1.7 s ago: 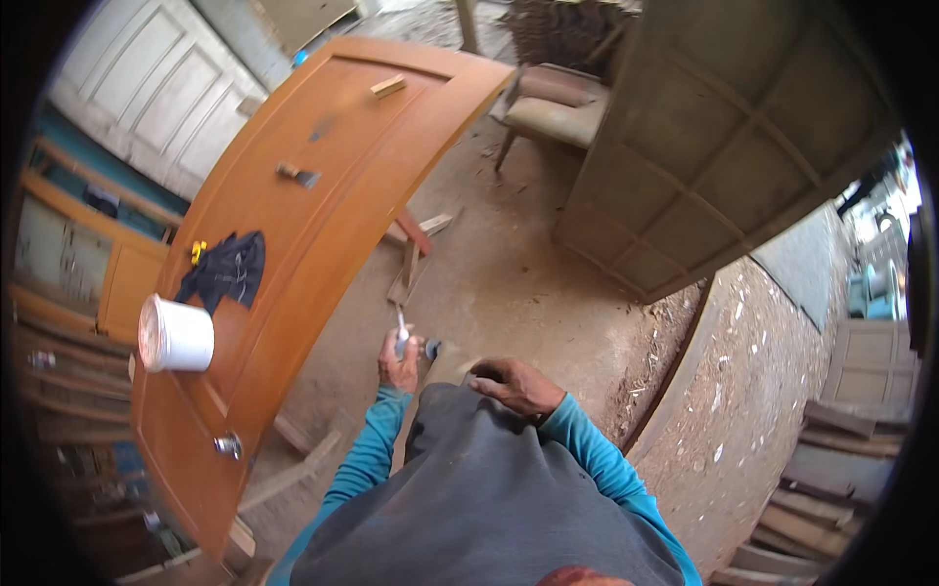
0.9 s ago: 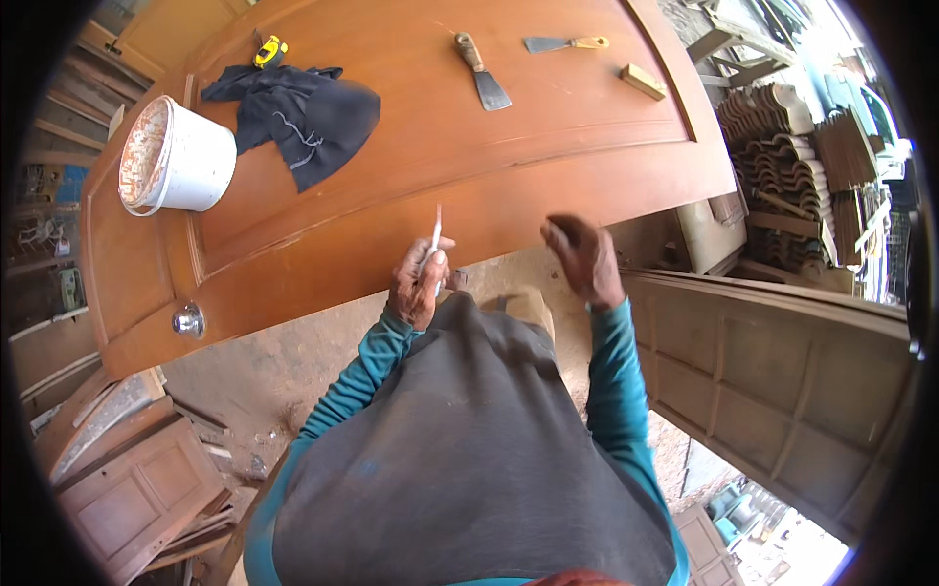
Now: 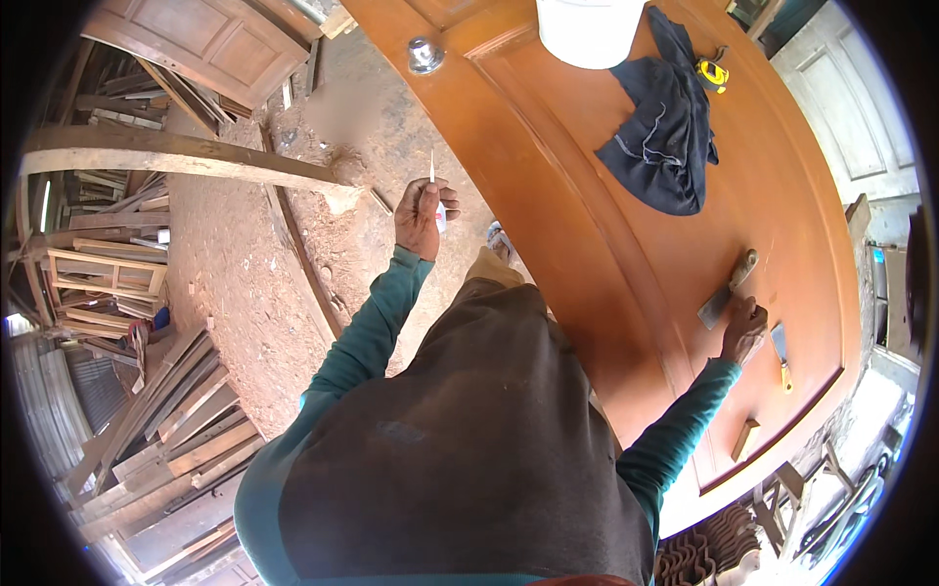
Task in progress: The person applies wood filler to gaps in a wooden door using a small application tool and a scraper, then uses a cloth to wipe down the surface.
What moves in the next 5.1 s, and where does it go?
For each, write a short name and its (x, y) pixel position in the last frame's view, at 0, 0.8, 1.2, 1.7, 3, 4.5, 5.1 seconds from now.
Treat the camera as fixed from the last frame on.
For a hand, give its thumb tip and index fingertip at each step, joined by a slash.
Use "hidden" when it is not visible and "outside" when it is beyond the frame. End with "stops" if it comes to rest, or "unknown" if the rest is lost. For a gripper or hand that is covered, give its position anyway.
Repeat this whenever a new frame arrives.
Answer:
small white glue bottle with long nozzle: (439, 214) (368, 127) (343, 103) (342, 57) (341, 62) outside hidden
wide scraper with worn wooden handle: (729, 289) (596, 143) (386, 12) (337, 11) (345, 18) hidden outside
left hand: (431, 184)/(442, 185) (359, 105)/(373, 108) (334, 83)/(348, 86) (343, 48)/(351, 51) (342, 56)/(350, 52) outside (396, 69)/(425, 71)
right hand: (741, 291)/(746, 308) (603, 135)/(604, 135) (389, 22)/(396, 15) (338, 20)/(345, 18) (344, 24)/(351, 22) outside unknown

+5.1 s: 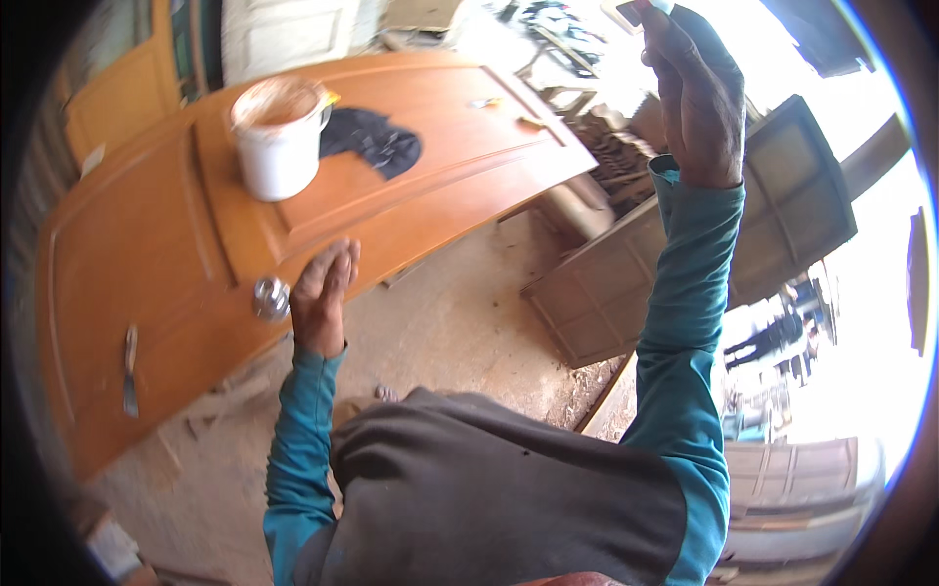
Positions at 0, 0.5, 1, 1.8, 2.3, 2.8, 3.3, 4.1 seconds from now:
small white glue bottle with long nozzle: (656, 6) (865, 111) (803, 277) (621, 347) (599, 310) (649, 282) (621, 182) (585, 132)
left hand: (335, 260)/(340, 241) (363, 288)/(372, 275) (340, 308)/(363, 312) (428, 310)/(431, 321) (467, 298)/(468, 316) (479, 138)/(474, 147) (401, 103)/(389, 104) (399, 106)/(386, 106)
right hand: (660, 12)/(650, 4) (870, 123)/(855, 108) (794, 290)/(802, 259) (623, 353)/(617, 346) (608, 318)/(599, 315) (656, 284)/(650, 282) (628, 183)/(621, 182) (591, 129)/(581, 131)

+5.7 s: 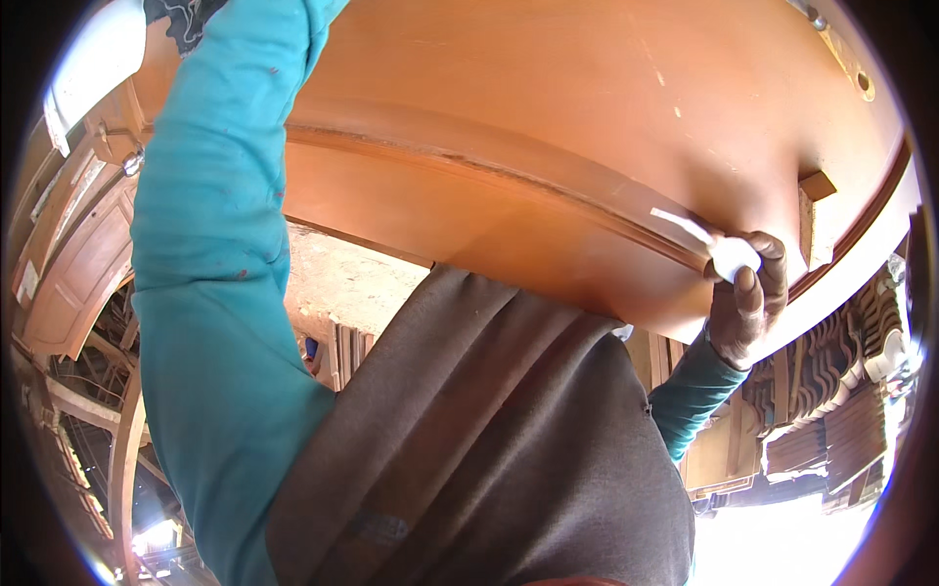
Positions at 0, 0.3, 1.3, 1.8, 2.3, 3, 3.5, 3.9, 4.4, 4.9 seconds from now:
small white glue bottle with long nozzle: (732, 259) (717, 216) (494, 217) (434, 208) (457, 197) (322, 218) (277, 216) (270, 209) (282, 222) (292, 227)
small wooden sanding block: (816, 220) (816, 220) (816, 220) (816, 220) (816, 220) (816, 220) (779, 108) (765, 99) (558, 37) (383, 91)
right hand: (747, 280)/(749, 239) (736, 250)/(734, 195) (501, 236)/(495, 202) (451, 221)/(437, 195) (464, 205)/(448, 181) (343, 247)/(325, 222) (767, 122)/(816, 112) (767, 119)/(765, 87) (666, 52)/(550, 22) (444, 102)/(427, 37)

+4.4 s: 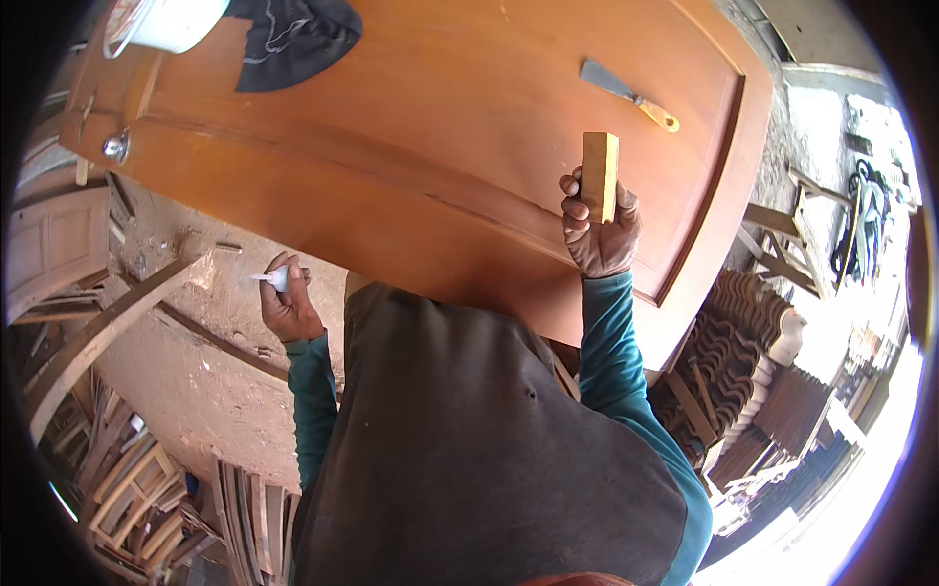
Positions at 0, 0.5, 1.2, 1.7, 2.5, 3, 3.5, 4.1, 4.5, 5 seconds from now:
small white glue bottle with long nozzle: (279, 277) (285, 286) (258, 246) (240, 203) (240, 210) (236, 217) (216, 202) (225, 197) (235, 196) (243, 198)
small wooden sanding block: (599, 176) (513, 177) (500, 180) (511, 221) (421, 188) (340, 166) (297, 144) (238, 133) (173, 126) (177, 117)
left hand: (293, 267)/(287, 256) (298, 277)/(289, 264) (268, 232)/(261, 222) (251, 185)/(241, 181) (247, 194)/(234, 188) (243, 200)/(230, 195) (220, 191)/(215, 180) (229, 185)/(218, 174) (244, 187)/(223, 174) (256, 184)/(226, 170)
right hand: (631, 187)/(579, 168) (524, 197)/(517, 157) (512, 204)/(520, 176) (536, 236)/(527, 203) (449, 200)/(436, 166) (375, 177)/(352, 153) (326, 153)/(315, 121) (265, 135)/(253, 107) (200, 123)/(195, 103) (203, 117)/(203, 96)

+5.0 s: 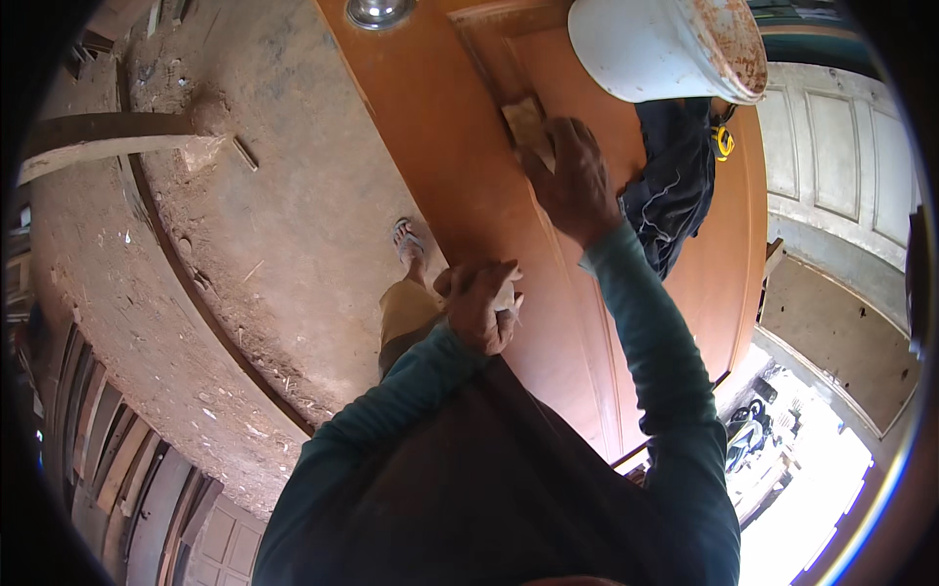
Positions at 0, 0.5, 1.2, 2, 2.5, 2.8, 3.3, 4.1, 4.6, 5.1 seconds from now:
small white glue bottle with long nozzle: (502, 296) (450, 242) (406, 196) (390, 207) (410, 207) (445, 226) (349, 266) (239, 127) (191, 50) outside
small wooden sanding block: (530, 132) (585, 308) (586, 348) (598, 427) (600, 398) (602, 370) (598, 281) (575, 288) (573, 270) (616, 186)
left hand: (514, 287)/(514, 257) (496, 265)/(478, 228) (462, 226)/(437, 192) (468, 240)/(426, 197) (474, 242)/(450, 204) (492, 253)/(469, 214) (362, 275)/(359, 253) (250, 179)/(250, 179) (219, 20)/(229, 23) outside
right hand: (520, 148)/(540, 124) (584, 322)/(596, 295) (582, 370)/(593, 352) (587, 437)/(612, 420) (591, 406)/(613, 387) (596, 380)/(614, 360) (588, 289)/(612, 276) (563, 284)/(599, 287) (557, 273)/(601, 268) (306, 14)/outside

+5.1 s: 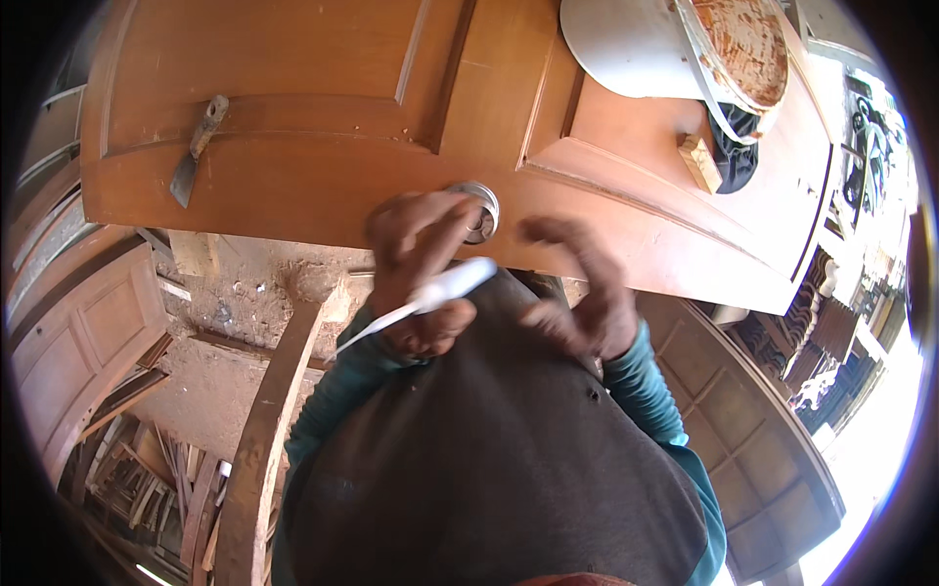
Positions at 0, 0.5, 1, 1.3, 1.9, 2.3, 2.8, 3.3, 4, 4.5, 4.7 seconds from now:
small white glue bottle with long nozzle: (452, 284) (618, 251) (648, 159) outside outside outside outside hidden hidden hidden hidden
wide scraper with worn wooden handle: (198, 149) (198, 149) (198, 149) (198, 149) (198, 149) (198, 149) (249, 127) (570, 233) (577, 211) (573, 186) (559, 183)
left hand: (469, 301)/(459, 201) (530, 279)/(536, 188) (466, 239)/(461, 193) (475, 249)/(492, 189) (462, 244)/(472, 186) (246, 138)/(222, 112) (261, 125)/(242, 104) (587, 251)/(624, 217) (462, 63)/(466, 47) (468, 73)/(471, 51) (469, 72)/(472, 50)
right hand: (513, 319)/(533, 228) (614, 265)/(609, 233) (622, 175)/(652, 151) (721, 5)/(723, 5) outside (844, 67)/(832, 52) (710, 185)/(722, 178) (545, 219)/(566, 178) (573, 194)/(579, 171) (563, 171)/(571, 161) (551, 168)/(557, 155)

